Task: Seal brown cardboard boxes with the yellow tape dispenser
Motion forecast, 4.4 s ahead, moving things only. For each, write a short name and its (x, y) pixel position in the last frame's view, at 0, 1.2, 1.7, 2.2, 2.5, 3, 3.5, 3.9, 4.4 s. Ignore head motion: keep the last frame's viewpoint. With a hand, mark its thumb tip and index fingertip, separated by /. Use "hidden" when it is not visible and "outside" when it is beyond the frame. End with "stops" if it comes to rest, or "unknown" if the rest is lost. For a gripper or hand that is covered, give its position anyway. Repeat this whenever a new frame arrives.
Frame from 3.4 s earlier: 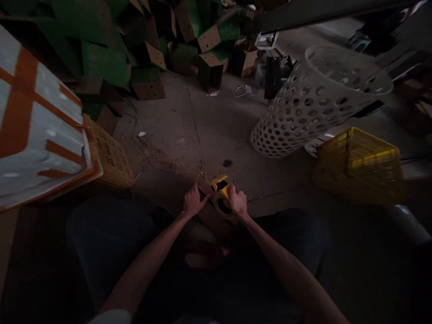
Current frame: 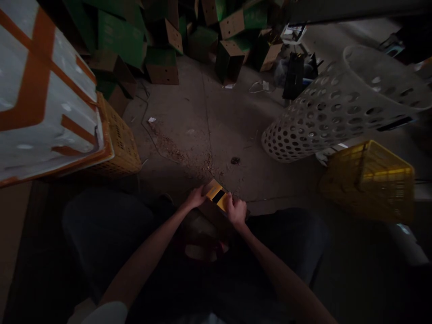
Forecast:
left hand: (207, 195)/(206, 186) (207, 186)/(209, 184) (205, 176)/(209, 182) (213, 183)/(213, 187) (210, 183)/(211, 185) (208, 182)/(209, 182) (187, 168)/(187, 169) (194, 173)/(191, 176) (199, 181)/(197, 187)

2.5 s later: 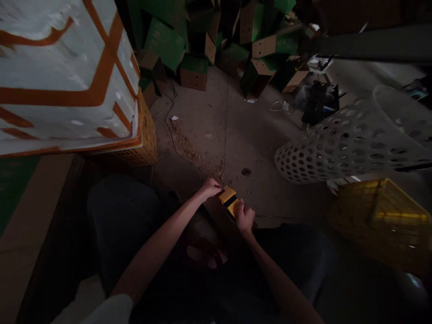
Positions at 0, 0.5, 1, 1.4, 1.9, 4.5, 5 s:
left hand: (224, 189)/(225, 191) (222, 188)/(223, 188) (202, 170)/(202, 172) (207, 176)/(203, 179) (210, 186)/(207, 190) unknown

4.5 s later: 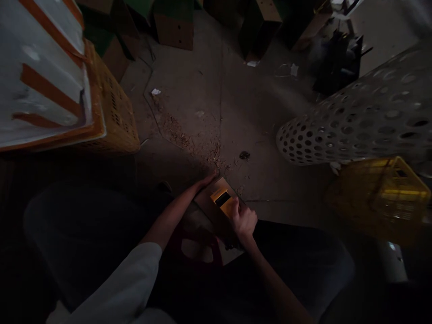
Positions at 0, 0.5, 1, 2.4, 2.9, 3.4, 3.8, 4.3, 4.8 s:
yellow tape dispenser: (224, 201) (224, 201) (223, 199) (230, 210) (230, 214) (240, 228) (256, 248) (260, 254) (268, 267)
brown and green cardboard box: hidden hidden (217, 212) (229, 218) (234, 221) stops
right hand: (236, 199)/(235, 210) (237, 199)/(235, 209) (236, 197)/(235, 207) (237, 212)/(241, 220) (235, 216)/(239, 223) (247, 230)/(251, 238) (263, 250)/(265, 258) (267, 258)/(268, 263) (273, 270)/(274, 274)

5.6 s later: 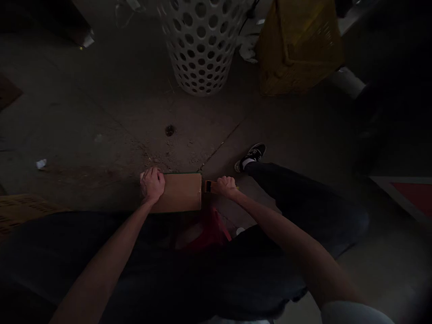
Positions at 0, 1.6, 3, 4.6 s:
yellow tape dispenser: (211, 187) (269, 100) (255, 89) (224, 85)
brown and green cardboard box: (177, 192) (172, 189) hidden (195, 184)
left hand: (159, 173)/(161, 172) (188, 173)/(185, 171) unknown
right hand: (214, 186)/(219, 185) (347, 85)/(266, 106) (268, 80)/(261, 102) (224, 69)/(237, 97)

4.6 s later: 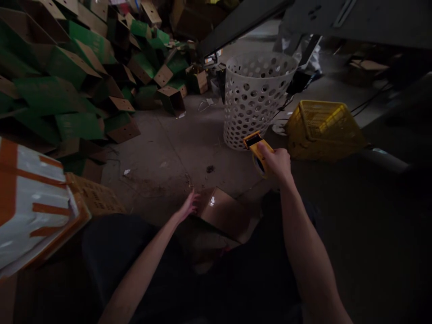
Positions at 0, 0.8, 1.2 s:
brown and green cardboard box: (221, 214) (165, 145) (183, 162)
left hand: (193, 190)/(201, 195) (128, 177)/(138, 170) (156, 179)/(162, 177)

